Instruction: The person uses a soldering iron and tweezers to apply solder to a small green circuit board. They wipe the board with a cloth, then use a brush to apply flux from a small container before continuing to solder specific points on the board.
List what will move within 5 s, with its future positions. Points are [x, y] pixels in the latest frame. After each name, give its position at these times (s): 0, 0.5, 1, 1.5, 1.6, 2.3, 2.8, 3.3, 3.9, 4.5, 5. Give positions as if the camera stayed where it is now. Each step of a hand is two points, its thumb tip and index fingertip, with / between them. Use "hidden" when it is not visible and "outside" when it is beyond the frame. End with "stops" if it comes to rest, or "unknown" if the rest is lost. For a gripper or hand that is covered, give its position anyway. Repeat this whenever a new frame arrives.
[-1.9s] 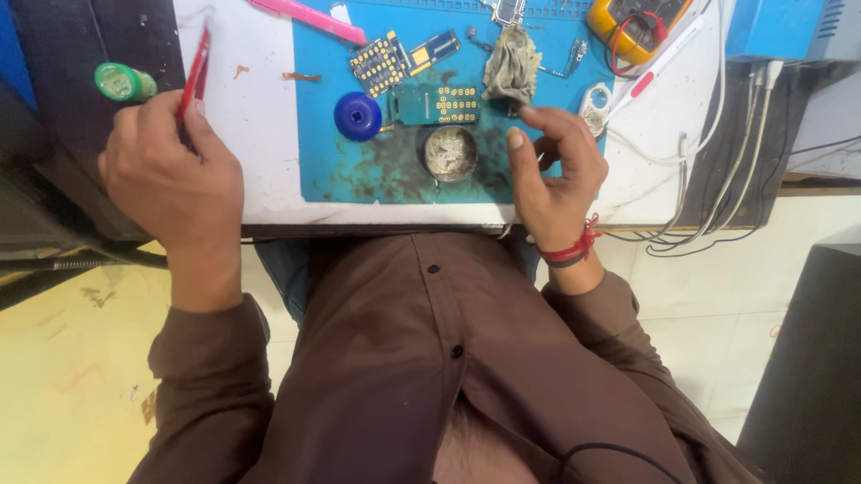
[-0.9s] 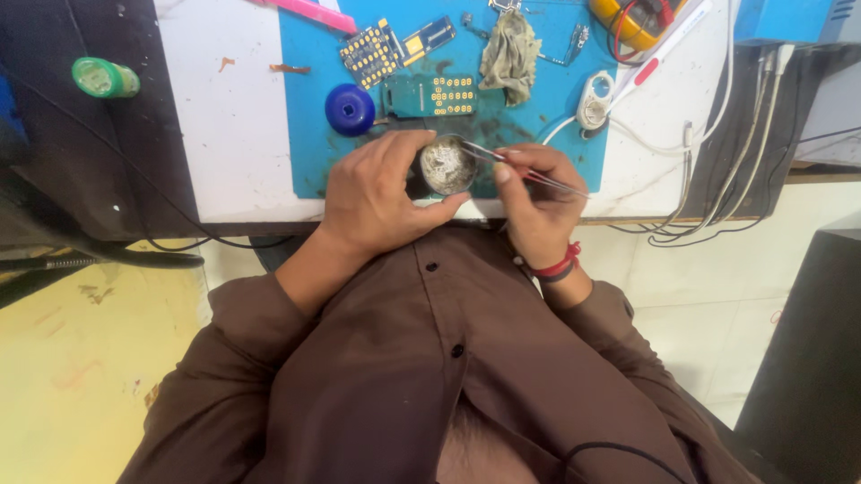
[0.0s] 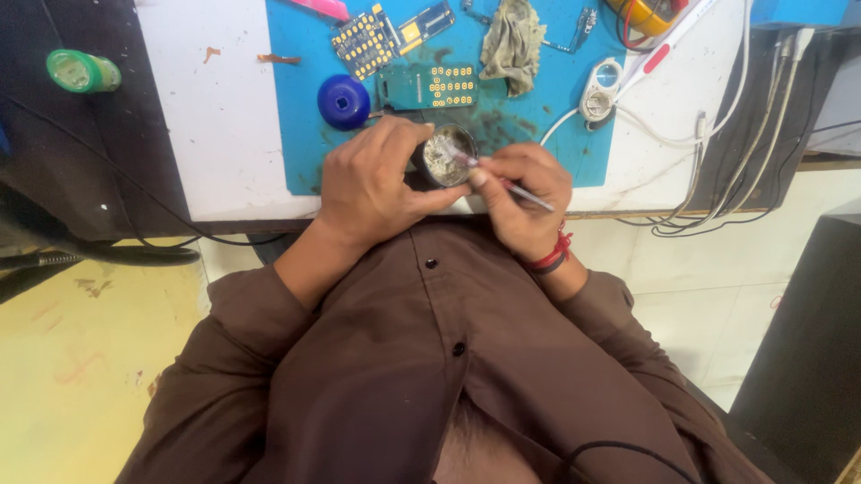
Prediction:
red tweezers: [500, 180] [505, 176] [499, 179] [502, 177] [506, 177] [542, 150] [510, 168] [427, 106] [453, 182] [354, 175] [352, 170]
round metal tin: [448, 156] [448, 156] [450, 155] [449, 156] [452, 154] [246, 50] [220, 37] stops
left hand: [465, 187]/[425, 134] [462, 187]/[428, 130] [462, 186]/[430, 126] [460, 184]/[430, 126] [461, 185]/[431, 127] [283, 95]/[203, 25] [453, 162]/[460, 130] [418, 158]/[427, 133] [447, 203]/[456, 178] [374, 160]/[369, 140] [379, 145]/[370, 121]
right hand: [477, 172]/[484, 163] [477, 165]/[486, 164] [478, 170]/[485, 167] [478, 171]/[486, 166] [481, 170]/[489, 166] [555, 153]/[539, 141] [475, 153]/[490, 141] [443, 162]/[449, 151] [447, 174]/[444, 146] [454, 80]/[447, 37] unknown

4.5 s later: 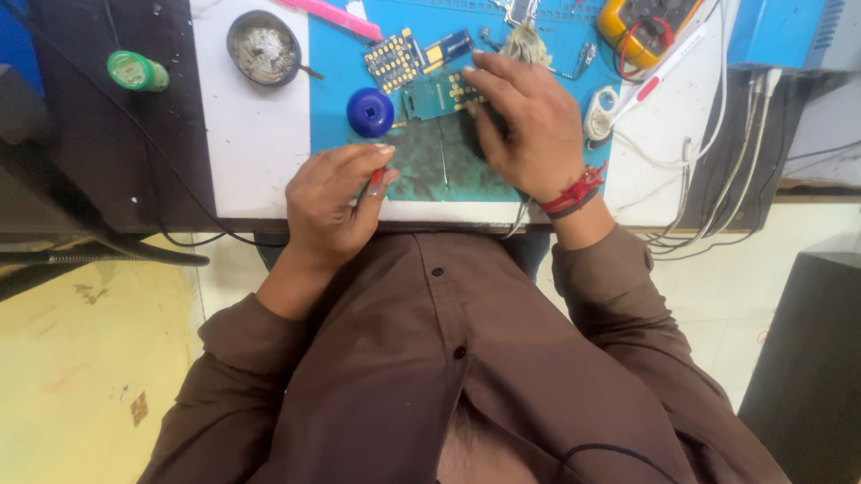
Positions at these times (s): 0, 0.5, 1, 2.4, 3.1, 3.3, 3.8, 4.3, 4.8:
red tweezers: [374, 181] [375, 176] [423, 232] [386, 110] [387, 110] [387, 110] [372, 100] [371, 110] [391, 113]
soldering iron: hidden hidden hidden [512, 167] [498, 176] stops
left hand: [390, 171]/[387, 152] [395, 158]/[390, 135] [443, 233]/[442, 215] [422, 109]/[410, 102] [425, 108]/[412, 103] [425, 108]/[412, 102] [410, 98]/[394, 93] [411, 102]/[399, 102] [427, 108]/[414, 104]

